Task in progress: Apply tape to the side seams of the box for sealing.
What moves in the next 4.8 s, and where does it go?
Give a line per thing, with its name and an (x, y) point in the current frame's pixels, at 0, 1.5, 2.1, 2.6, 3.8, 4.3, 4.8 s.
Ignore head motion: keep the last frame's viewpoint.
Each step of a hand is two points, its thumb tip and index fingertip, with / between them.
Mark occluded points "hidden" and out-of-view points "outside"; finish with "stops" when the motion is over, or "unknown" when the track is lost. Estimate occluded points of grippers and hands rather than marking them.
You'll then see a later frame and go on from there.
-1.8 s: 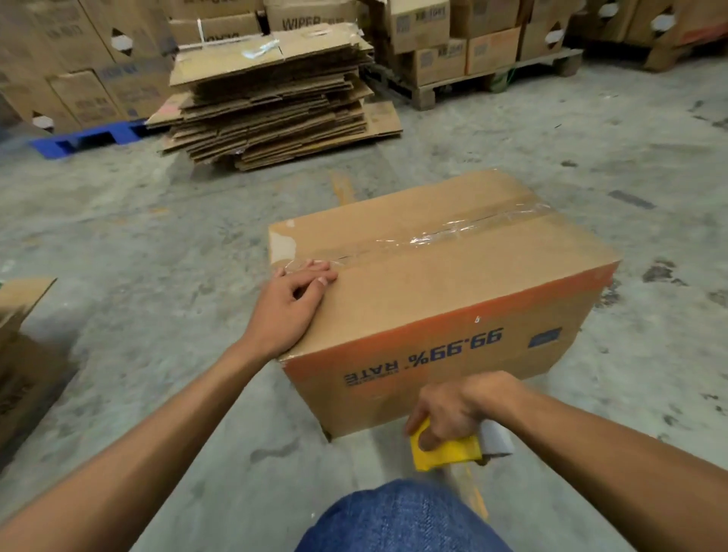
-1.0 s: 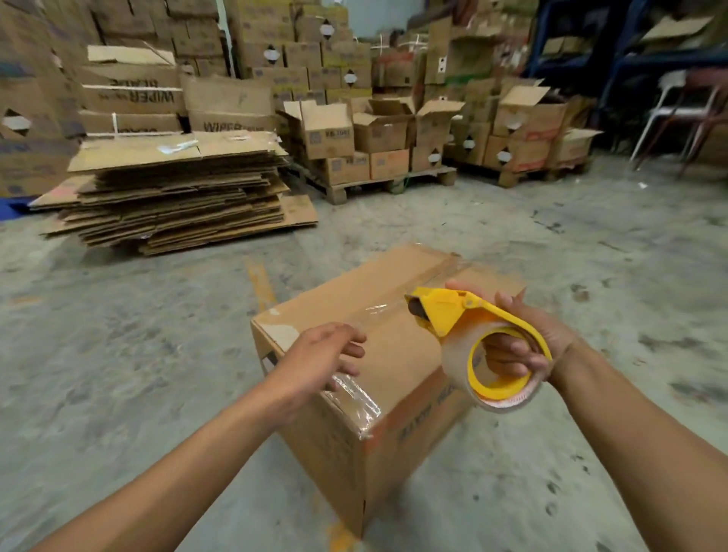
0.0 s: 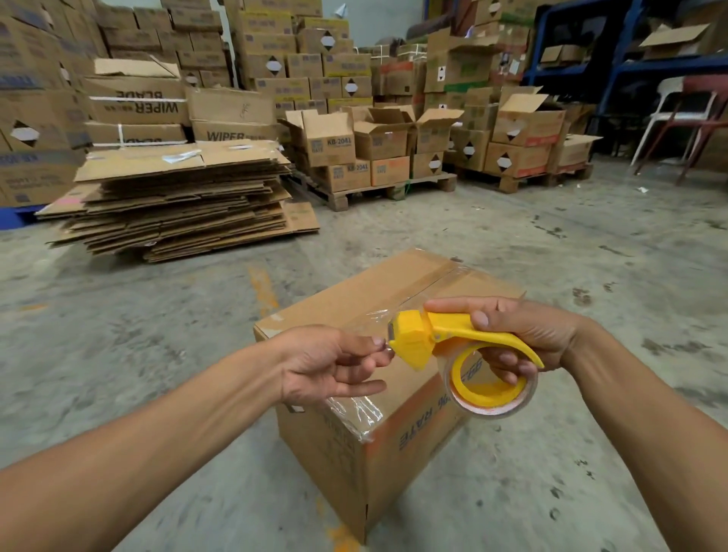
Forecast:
yellow tape dispenser: (472, 355) (231, 345) (222, 350) (213, 355) (329, 463) (440, 525) outside
left hand: (387, 353)/(388, 354) (262, 309)/(264, 318) (254, 334)/(263, 324) (238, 303)/(269, 316) (305, 414)/(341, 359) (335, 437)/(366, 373) (370, 457)/(388, 380)
right hand: (478, 319)/(428, 305) (298, 341)/(298, 323) (300, 344)/(299, 327) (299, 342)/(299, 327) (351, 390)/(346, 370) (395, 419)/(385, 393) (433, 438)/(414, 411)

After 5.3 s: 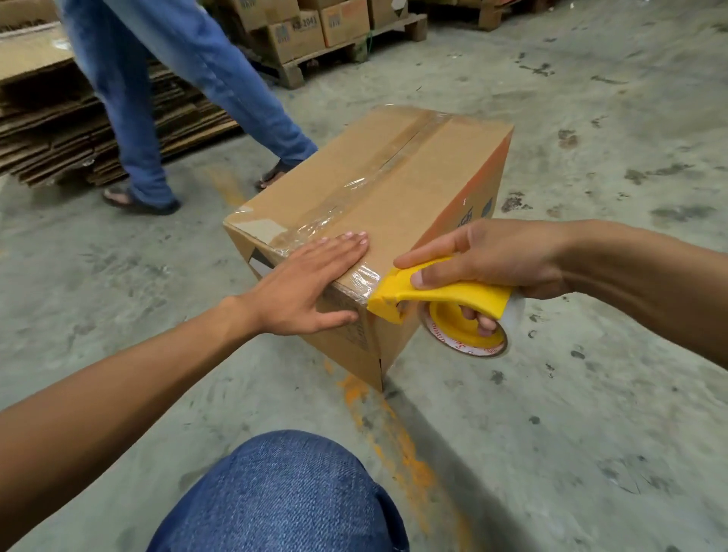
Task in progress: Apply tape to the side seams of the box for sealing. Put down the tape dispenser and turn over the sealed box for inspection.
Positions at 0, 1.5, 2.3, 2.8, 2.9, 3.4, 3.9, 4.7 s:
cardboard box with orange stripe: (373, 225) (378, 224) (361, 235) (357, 242) (359, 245) (364, 256) (341, 221) (314, 244)
yellow tape dispenser: (446, 305) (453, 395) (344, 411) (333, 365) stops
left hand: (359, 310)/(365, 240) (376, 289)/(384, 243) (213, 258)/(219, 235) (213, 234)/(217, 224) (217, 225)/(214, 217) (227, 209)/(203, 201) (196, 188)/(167, 164) (179, 241)/(156, 232)
right hand: (412, 279)/(389, 260) (442, 409)/(407, 385) (347, 420)/(327, 410) (421, 167)/(434, 141) (426, 174)/(448, 159) (435, 168)/(461, 145) (421, 136)/(439, 109) (405, 169)/(414, 168)

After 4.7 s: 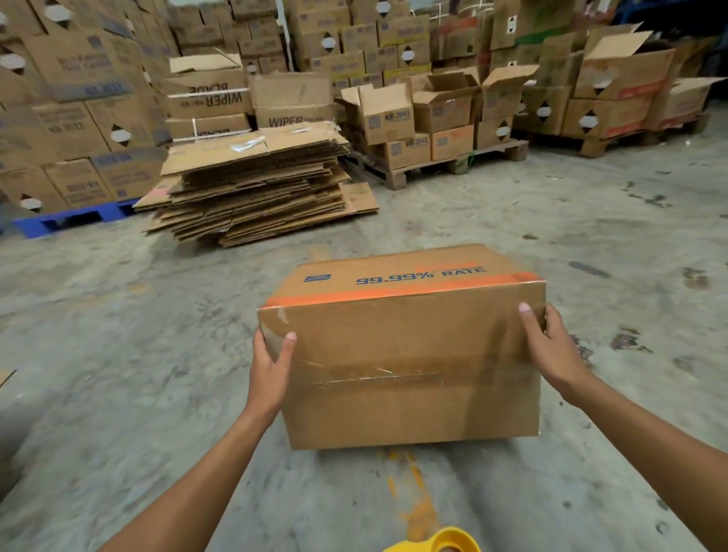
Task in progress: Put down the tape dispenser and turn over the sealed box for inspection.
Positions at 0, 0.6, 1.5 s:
left hand: (294, 330)/(276, 315) (280, 333)/(282, 344) (290, 331)/(278, 319)
right hand: (520, 303)/(525, 299) (520, 314)/(525, 327) (488, 317)/(502, 288)

